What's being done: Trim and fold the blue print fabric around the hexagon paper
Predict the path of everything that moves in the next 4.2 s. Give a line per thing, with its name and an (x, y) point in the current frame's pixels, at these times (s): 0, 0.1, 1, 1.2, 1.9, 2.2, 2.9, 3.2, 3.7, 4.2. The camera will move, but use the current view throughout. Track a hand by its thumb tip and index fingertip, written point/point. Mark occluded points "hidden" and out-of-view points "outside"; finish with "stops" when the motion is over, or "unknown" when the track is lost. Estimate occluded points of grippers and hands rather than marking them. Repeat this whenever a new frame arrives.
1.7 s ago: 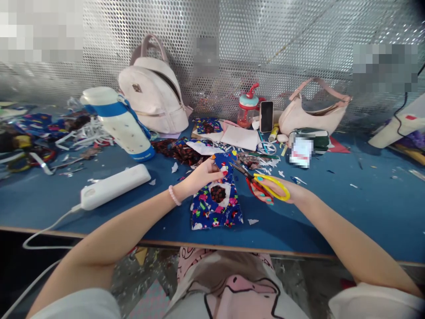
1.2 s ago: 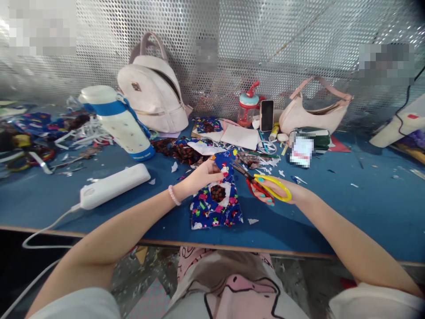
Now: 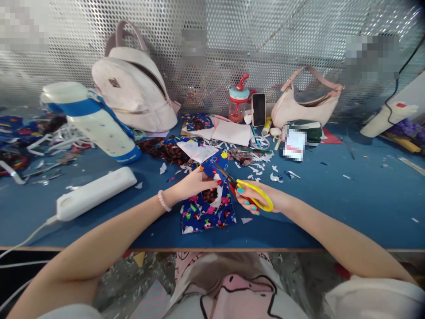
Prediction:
left hand: (222, 185)/(221, 179) (222, 185)/(221, 178) (223, 176)/(211, 175) (222, 176)/(212, 172) (221, 179)/(214, 173) (221, 180)/(215, 174) (222, 180)/(217, 173) (221, 182)/(216, 174) (223, 181)/(218, 174) (221, 176)/(218, 171)

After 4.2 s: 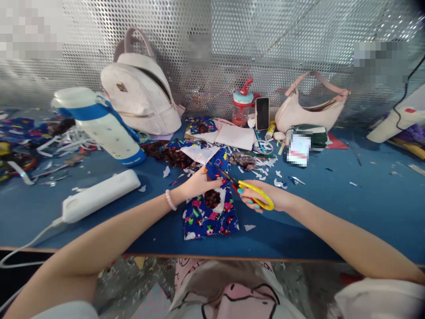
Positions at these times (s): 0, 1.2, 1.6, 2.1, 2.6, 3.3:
right hand: (237, 191)/(245, 194) (235, 186)/(244, 186) (236, 182)/(243, 186) stops

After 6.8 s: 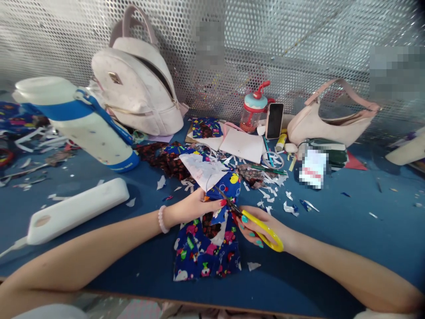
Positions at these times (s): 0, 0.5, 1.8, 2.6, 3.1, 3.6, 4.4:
blue print fabric piece with white reverse: (219, 184) (220, 186) (221, 187) (226, 191) (222, 191) stops
left hand: (227, 203)/(220, 202) (229, 206)/(223, 199) (226, 207)/(222, 202) (229, 197)/(212, 211) (224, 195)/(211, 215) (219, 197)/(203, 216) (225, 196)/(209, 215)
right hand: (241, 222)/(244, 225) (240, 223)/(245, 226) (246, 219)/(248, 223) (242, 226)/(245, 231) (321, 167)/(324, 152) (321, 166)/(327, 152) (273, 221)/(256, 215)

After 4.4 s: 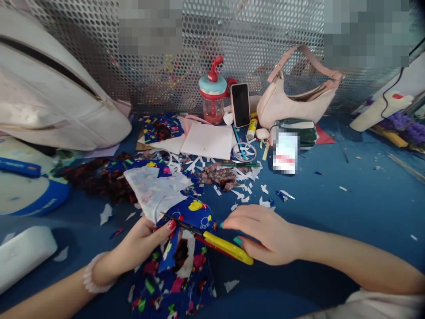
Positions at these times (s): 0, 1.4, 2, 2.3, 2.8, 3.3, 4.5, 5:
scissors with yellow and red handles: (208, 238) (206, 239) (208, 232) (208, 235) (208, 236) (207, 236) (215, 247) (215, 252)
blue print fabric piece with white reverse: (179, 211) (183, 207) (180, 204) (181, 209) (178, 214) (178, 211) hidden (179, 236)
left hand: (179, 221)/(169, 243) (181, 222)/(170, 237) (188, 220)/(165, 234) (189, 221)/(172, 234) stops
right hand: (241, 240)/(221, 236) (207, 270)/(208, 252) (201, 261)/(209, 243) (197, 262)/(207, 244) (196, 255)/(206, 249) (195, 252)/(209, 246) (205, 270)/(210, 256) (202, 280)/(216, 262)

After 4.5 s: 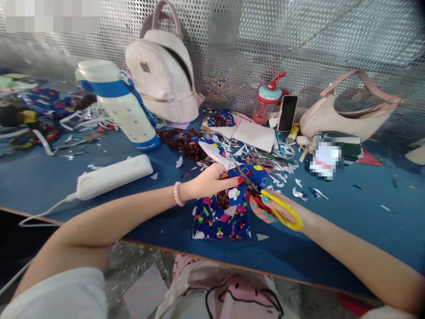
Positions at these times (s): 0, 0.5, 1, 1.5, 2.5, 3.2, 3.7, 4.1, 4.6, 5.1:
right hand: (260, 200)/(254, 205) (259, 202)/(260, 207) (267, 197)/(265, 208) (266, 201)/(262, 211) (262, 200)/(260, 213) (265, 198)/(257, 212) (263, 197)/(260, 211) (258, 199)/(255, 209) (254, 200)/(254, 208) (256, 201)/(252, 212)

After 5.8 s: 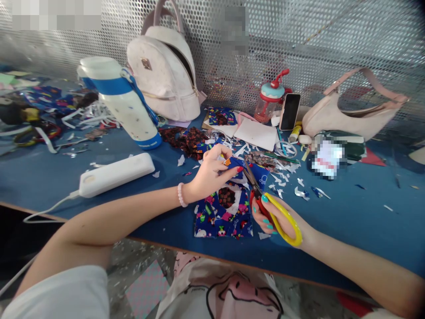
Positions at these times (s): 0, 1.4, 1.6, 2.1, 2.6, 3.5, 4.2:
left hand: (238, 168)/(223, 180) (240, 173)/(227, 187) (239, 173)/(232, 185) (237, 171)/(230, 182) (239, 175)/(235, 184) stops

